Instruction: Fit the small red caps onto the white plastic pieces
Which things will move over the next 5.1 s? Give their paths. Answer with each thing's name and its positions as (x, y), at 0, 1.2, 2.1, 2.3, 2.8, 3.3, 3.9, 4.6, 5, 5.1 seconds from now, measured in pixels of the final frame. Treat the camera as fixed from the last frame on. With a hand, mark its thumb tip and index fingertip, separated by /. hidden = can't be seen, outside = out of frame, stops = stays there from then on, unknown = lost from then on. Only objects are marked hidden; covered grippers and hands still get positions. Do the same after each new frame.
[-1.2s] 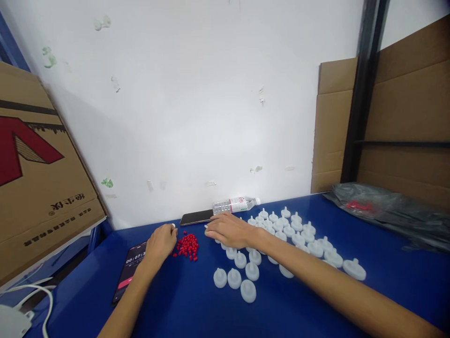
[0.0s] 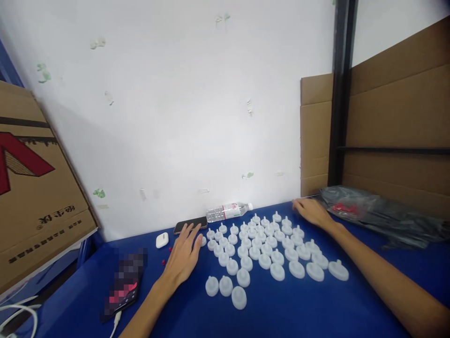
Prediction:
white plastic piece: (338, 270) (326, 285) stops
white plastic piece: (315, 271) (309, 286) stops
white plastic piece: (297, 269) (292, 284) stops
white plastic piece: (278, 271) (277, 281) stops
left hand: (201, 236)/(201, 225) (221, 244)/(219, 228) (195, 238)/(200, 241) (188, 234)/(193, 236) (177, 237)/(182, 239) (179, 237)/(182, 238) (173, 232)/(176, 238) (179, 239)/(179, 245) (183, 238)/(183, 243) (183, 239)/(184, 243)
right hand: (295, 201)/(295, 210) (257, 205)/(249, 212) (272, 201)/(271, 201) unknown

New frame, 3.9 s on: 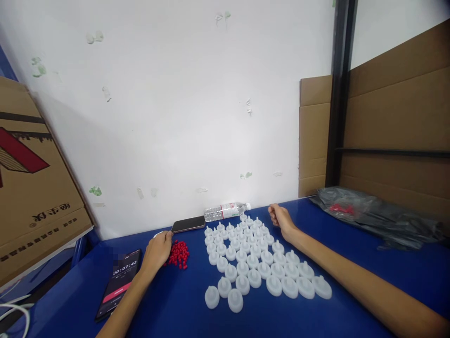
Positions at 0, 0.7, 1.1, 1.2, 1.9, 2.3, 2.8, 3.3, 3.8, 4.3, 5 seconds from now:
left hand: (169, 232)/(173, 237) (176, 239)/(176, 244) (179, 238)/(180, 242) (180, 238)/(180, 243) (179, 230)/(179, 235) (189, 230)/(193, 230) (193, 231)/(198, 230) (212, 284)/(212, 278) (207, 297)/(210, 288) (211, 302)/(214, 291) (212, 304)/(215, 291)
right hand: (267, 203)/(265, 207) (267, 207)/(268, 213) (266, 207)/(265, 212) (266, 207)/(264, 212) (264, 209)/(261, 214) (263, 209)/(261, 215) stops

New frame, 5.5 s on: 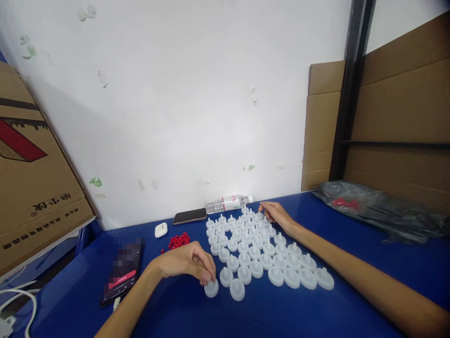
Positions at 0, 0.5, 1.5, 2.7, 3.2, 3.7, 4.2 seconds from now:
white plastic piece: (212, 287) (210, 282) (214, 269) (224, 231) (225, 241) (226, 239) (227, 229)
small red cap: hidden hidden hidden hidden (228, 251) (228, 250) (223, 239)
left hand: (212, 284)/(216, 280) (211, 278)/(215, 274) (213, 267)/(217, 271) (225, 245)/(229, 245) (231, 255)/(225, 224) (229, 256)/(225, 231) (221, 243)/(218, 253)
right hand: (260, 203)/(260, 211) (261, 203)/(259, 212) (260, 203)/(259, 212) (229, 255)/(219, 225) (225, 268)/(219, 236) (227, 268)/(219, 234) (231, 239)/(223, 223)

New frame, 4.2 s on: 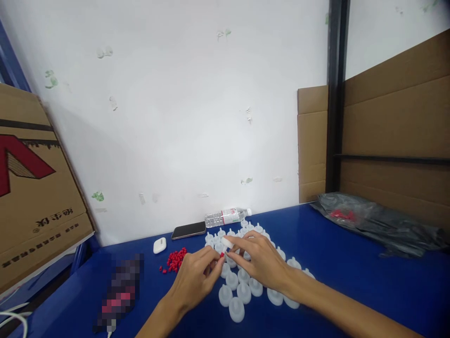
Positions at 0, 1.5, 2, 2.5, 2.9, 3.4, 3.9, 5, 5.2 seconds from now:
white plastic piece: (226, 244) (225, 253) (220, 251) (248, 216) (277, 222) hidden hidden hidden hidden
white plastic piece: hidden hidden hidden hidden hidden hidden (261, 228) (251, 221) (250, 226)
white plastic piece: hidden hidden hidden (326, 284) (316, 270) stops
small red cap: (222, 254) (224, 266) (221, 264) hidden hidden hidden hidden hidden hidden
left hand: (221, 259)/(218, 269) (229, 269)/(228, 242) (226, 264)/(222, 243) (201, 246)/(207, 243) (190, 245)/(192, 250) (189, 248)/(186, 258) (191, 261)/(190, 265) (190, 259)/(186, 261) (192, 257)/(188, 261)
right hand: (230, 254)/(222, 238) (233, 256)/(230, 257) (232, 254)/(232, 244) (253, 220)/(250, 217) (276, 218)/(276, 220) (266, 224)/(262, 223) (261, 227)/(260, 226) (252, 223)/(249, 221) (250, 227)/(247, 226)

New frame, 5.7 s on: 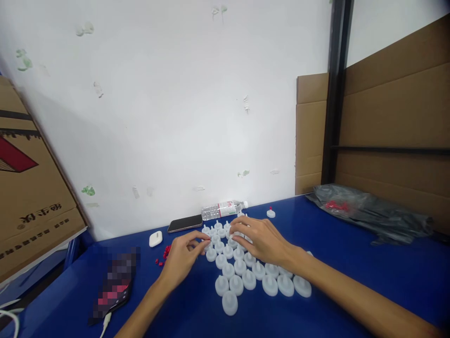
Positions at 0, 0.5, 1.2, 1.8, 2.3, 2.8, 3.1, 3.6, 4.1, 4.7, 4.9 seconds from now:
white plastic piece: (233, 237) (235, 246) (228, 246) (222, 256) (279, 218) (288, 224) stops
white plastic piece: (315, 262) (315, 262) (315, 262) (315, 262) (315, 262) (315, 262) (302, 255) (265, 222) (237, 231) (231, 247) (233, 248)
small red cap: (210, 240) (226, 247) (227, 255) (261, 225) (279, 210) (284, 214) (289, 217) stops
left hand: (211, 240)/(210, 242) (227, 249)/(225, 249) (233, 261)/(228, 234) (231, 265)/(235, 262) (179, 242)/(182, 247) (184, 266)/(170, 272) (184, 263)/(176, 274) (186, 254)/(177, 260) (197, 250)/(191, 261) (220, 247)/(222, 262) (222, 247)/(222, 267)
right hand: (236, 237)/(232, 234) (233, 246)/(231, 245) (230, 252)/(226, 253) (227, 260)/(223, 262) (278, 214)/(279, 214) (301, 237)/(287, 227) (308, 258)/(295, 248) (268, 225)/(263, 216) (242, 238)/(233, 226) (234, 258)/(224, 244) (233, 260)/(223, 247)

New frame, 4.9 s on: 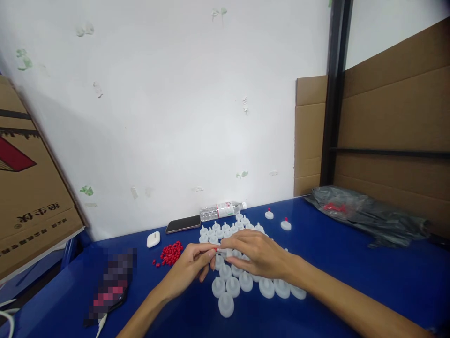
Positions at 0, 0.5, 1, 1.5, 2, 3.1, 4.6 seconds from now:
white plastic piece: (227, 251) (223, 248) (217, 262) (219, 262) (245, 211) hidden (268, 224)
white plastic piece: hidden hidden hidden hidden hidden (261, 229) (227, 251)
small red cap: (215, 250) (217, 251) (209, 268) (214, 271) hidden hidden (268, 218)
left hand: (219, 249)/(218, 269) (217, 252)/(219, 253) (211, 278)/(224, 254) (216, 280)/(213, 258) (190, 241)/(195, 244) (186, 259)/(183, 265) (228, 266)/(220, 225)
right hand: (229, 262)/(219, 248) (231, 261)/(222, 258) (230, 270)/(218, 275) (224, 274)/(220, 277) (246, 216)/(241, 203) (262, 225)/(261, 226) (228, 264)/(224, 258)

